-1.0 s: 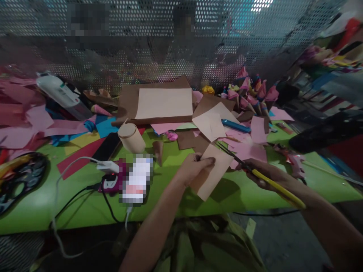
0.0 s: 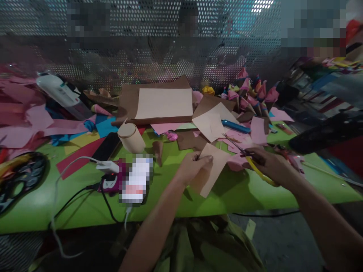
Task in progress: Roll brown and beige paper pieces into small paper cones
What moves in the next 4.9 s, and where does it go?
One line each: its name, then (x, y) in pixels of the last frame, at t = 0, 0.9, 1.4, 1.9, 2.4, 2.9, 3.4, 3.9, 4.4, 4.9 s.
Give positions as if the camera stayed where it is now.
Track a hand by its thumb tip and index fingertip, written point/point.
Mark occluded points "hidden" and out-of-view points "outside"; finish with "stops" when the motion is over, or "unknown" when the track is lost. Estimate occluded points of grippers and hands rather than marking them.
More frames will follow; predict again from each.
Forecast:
folded beige paper piece: (210, 170) (204, 164) (204, 165) (205, 162) (207, 154) (211, 150) (213, 153) (210, 150) stops
scissors with red and yellow handles: (246, 153) (255, 151) stops
left hand: (214, 157)/(210, 163) (207, 158)/(202, 165) (209, 156)/(204, 164) (204, 151)/(203, 157) (201, 145)/(200, 157) (203, 149)/(203, 153) (206, 156)/(204, 153) (198, 151)/(199, 155) (194, 145)/(192, 145) (198, 147)/(192, 144)
right hand: (243, 161)/(241, 155) (208, 153)/(210, 157) (214, 147)/(217, 154) (270, 160)/(258, 162) (213, 143)/(217, 146) (223, 139)/(224, 141) (224, 141)/(223, 142) (225, 147)/(227, 144) (225, 142)/(227, 140) (222, 148)/(221, 143)

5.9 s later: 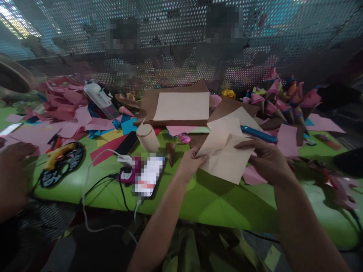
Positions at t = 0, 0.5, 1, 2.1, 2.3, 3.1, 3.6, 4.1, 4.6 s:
folded beige paper piece: (225, 155) (223, 157) (222, 156) (224, 146) (224, 147) (221, 154) (225, 168) (234, 165) (229, 147)
left hand: (212, 158)/(209, 151) (211, 159)/(208, 153) (209, 157)/(206, 152) (218, 157)/(215, 156) (213, 156)/(212, 155) (210, 153)/(208, 161) (214, 159)/(214, 164) (219, 161)/(216, 167) (208, 152)/(207, 157)

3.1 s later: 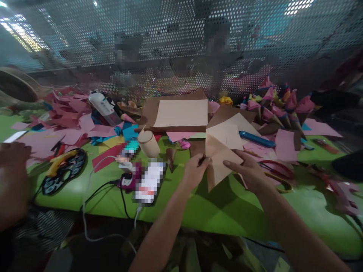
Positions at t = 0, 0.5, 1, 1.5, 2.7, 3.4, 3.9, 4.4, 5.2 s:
folded beige paper piece: (220, 159) (224, 173) (233, 170) (228, 153) (226, 154) (226, 165) stops
left hand: (210, 159)/(208, 166) (214, 165)/(214, 170) (219, 167)/(216, 173) (207, 158)/(207, 163) (210, 156)/(209, 159) (209, 158)/(211, 159) (208, 160)/(211, 157) (211, 160)/(213, 158) (211, 160)/(213, 159)
right hand: (221, 161)/(221, 156) (223, 161)/(224, 160) (242, 146)/(243, 152) (250, 142)/(251, 138) (228, 158)/(229, 155) (220, 164)/(220, 162) (218, 167)/(217, 167) (215, 169)/(216, 165) (217, 165)/(217, 160)

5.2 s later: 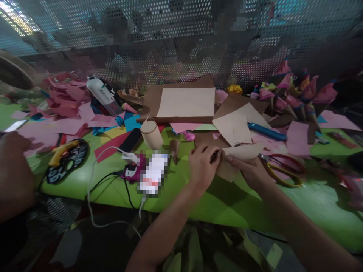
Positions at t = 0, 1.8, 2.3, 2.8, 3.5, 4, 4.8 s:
folded beige paper piece: (237, 157) (242, 146) (243, 145) (244, 147) (238, 157) (227, 142) (226, 169)
left hand: (218, 152)/(219, 152) (222, 156)/(226, 153) (224, 155)/(224, 156) (216, 156)/(224, 148) (211, 153)/(225, 150) (204, 143)/(200, 141) (205, 175)/(208, 166)
right hand: (225, 157)/(224, 153) (229, 150)/(229, 152) (230, 149)/(229, 150) (232, 150)/(232, 158) (240, 150)/(234, 143) (263, 143)/(262, 134) (225, 184)/(212, 175)

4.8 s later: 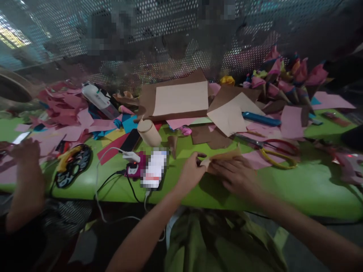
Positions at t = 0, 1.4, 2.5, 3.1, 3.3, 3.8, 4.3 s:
folded beige paper piece: (222, 159) (225, 170) (228, 176) (228, 180) (226, 179) (222, 180) (226, 186)
left hand: (204, 166)/(206, 157) (197, 169)/(210, 162) (205, 171)/(213, 168) (205, 169)/(208, 158) (207, 168)/(205, 156) (206, 167)/(206, 162) (210, 169)/(209, 162)
right hand: (223, 173)/(210, 166) (244, 186)/(239, 190) (226, 165)/(225, 166) (226, 165)/(227, 165) (223, 167)/(224, 165) (220, 164)/(223, 167) (210, 168)/(212, 166)

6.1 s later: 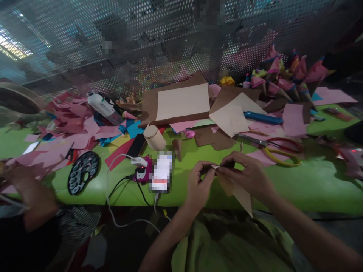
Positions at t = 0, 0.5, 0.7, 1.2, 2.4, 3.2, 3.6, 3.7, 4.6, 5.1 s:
folded beige paper piece: (235, 188) (236, 190) (235, 191) (225, 171) (226, 150) stops
left hand: (215, 168)/(216, 169) (215, 168)/(216, 170) (211, 165)/(212, 169) (204, 161)/(204, 164) (210, 150)/(212, 159) (218, 154)/(220, 159) (216, 156)/(218, 159) (218, 157)/(219, 159) (213, 153)/(216, 159) (216, 155)/(217, 162)
right hand: (217, 167)/(220, 169) (217, 168)/(219, 171) (217, 169)/(219, 169) (226, 164)/(230, 167) (257, 152)/(250, 151) (224, 161)/(222, 160) (224, 160)/(223, 158) (224, 158)/(223, 158) (221, 163)/(222, 162) (223, 161)/(222, 161)

